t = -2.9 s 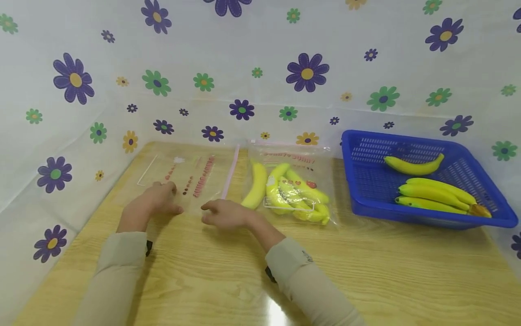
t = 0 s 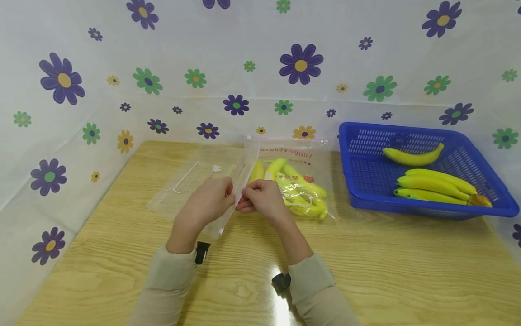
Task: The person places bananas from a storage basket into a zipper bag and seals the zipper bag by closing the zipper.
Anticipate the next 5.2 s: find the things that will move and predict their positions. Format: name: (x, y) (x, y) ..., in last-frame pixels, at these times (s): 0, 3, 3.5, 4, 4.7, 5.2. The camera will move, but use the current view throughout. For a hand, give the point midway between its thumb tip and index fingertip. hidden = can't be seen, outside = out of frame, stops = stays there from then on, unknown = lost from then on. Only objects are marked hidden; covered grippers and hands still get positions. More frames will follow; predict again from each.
clear zipper bag with pink zip: (207, 184) (234, 157) (246, 168) (252, 164) (257, 172) (249, 174)
right hand: (235, 190) (276, 167) (284, 167) (289, 160) (294, 166) (292, 170)

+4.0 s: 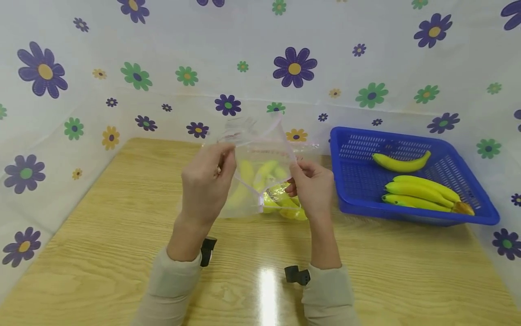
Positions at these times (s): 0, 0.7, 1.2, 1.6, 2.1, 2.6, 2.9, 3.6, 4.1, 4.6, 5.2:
clear zipper bag with pink zip: (243, 167) (247, 175) (239, 176) (241, 177) (239, 177) (236, 177) stops
bunch of yellow bananas: (426, 192) (426, 192) (426, 192) (426, 192) (426, 192) (407, 186) (398, 184) (386, 156) (348, 148) (303, 164) (280, 167)
left hand: (224, 151) (231, 150) (238, 154) (240, 154) (239, 153) (239, 153) (238, 154) (239, 154) stops
right hand: (281, 163) (285, 169) (283, 173) (290, 174) (382, 166) unknown

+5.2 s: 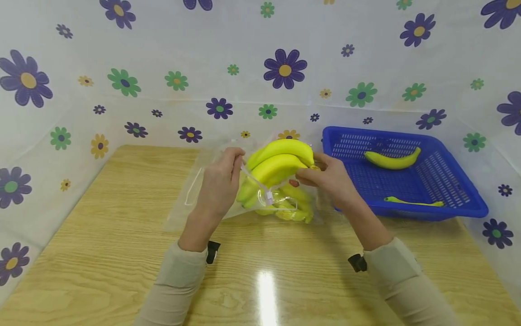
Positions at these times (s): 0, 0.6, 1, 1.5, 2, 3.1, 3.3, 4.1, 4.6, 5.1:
clear zipper bag with pink zip: (228, 183) (224, 185) (216, 186) (213, 178) (228, 185) (236, 182) (234, 182) (214, 192) stops
bunch of yellow bananas: (275, 168) (263, 176) (258, 180) (257, 176) (256, 181) (244, 184) (237, 187) (207, 187) stops
left hand: (236, 156) (236, 157) (237, 157) (238, 158) (238, 159) (237, 161) (236, 160) (217, 169) (221, 171) (226, 167)
right hand: (288, 165) (282, 170) (279, 178) (275, 181) (277, 172) (275, 176) (273, 179) (257, 191) (259, 185) (266, 181)

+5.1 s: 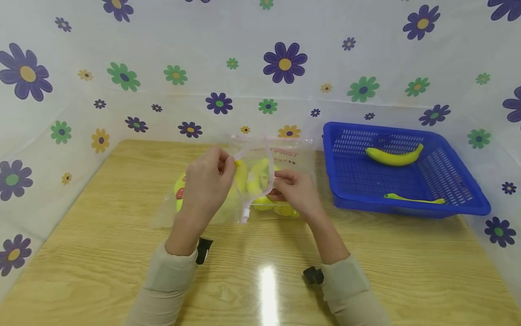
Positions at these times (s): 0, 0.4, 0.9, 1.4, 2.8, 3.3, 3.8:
single yellow banana: (395, 158) (395, 158) (395, 158) (395, 158) hidden hidden (383, 169)
right hand: (265, 177) (283, 174) (357, 152) (379, 165) unknown

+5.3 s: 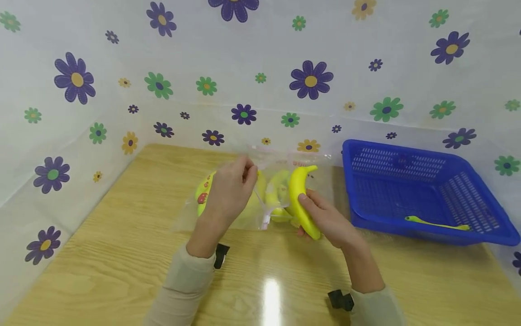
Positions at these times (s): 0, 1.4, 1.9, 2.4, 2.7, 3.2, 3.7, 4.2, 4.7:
single yellow banana: (300, 201) (286, 194) (283, 202) (270, 211) (267, 210) (264, 210) (259, 211) (253, 209) (250, 206)
left hand: (246, 170) (252, 175) (254, 177) (253, 176) stops
right hand: (287, 195) (278, 193) (274, 205) (269, 210) (269, 212) (266, 215) (263, 217) (261, 213) (263, 208)

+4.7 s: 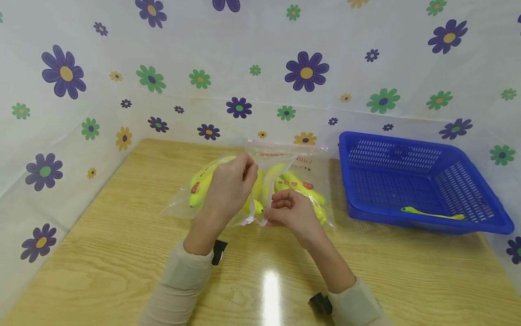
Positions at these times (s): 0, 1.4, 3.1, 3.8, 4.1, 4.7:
single yellow banana with green tip: (432, 215) (432, 215) hidden (393, 155) (373, 165) (289, 195)
left hand: (246, 168) (235, 159) (230, 157) stops
right hand: (259, 203) (311, 181) unknown

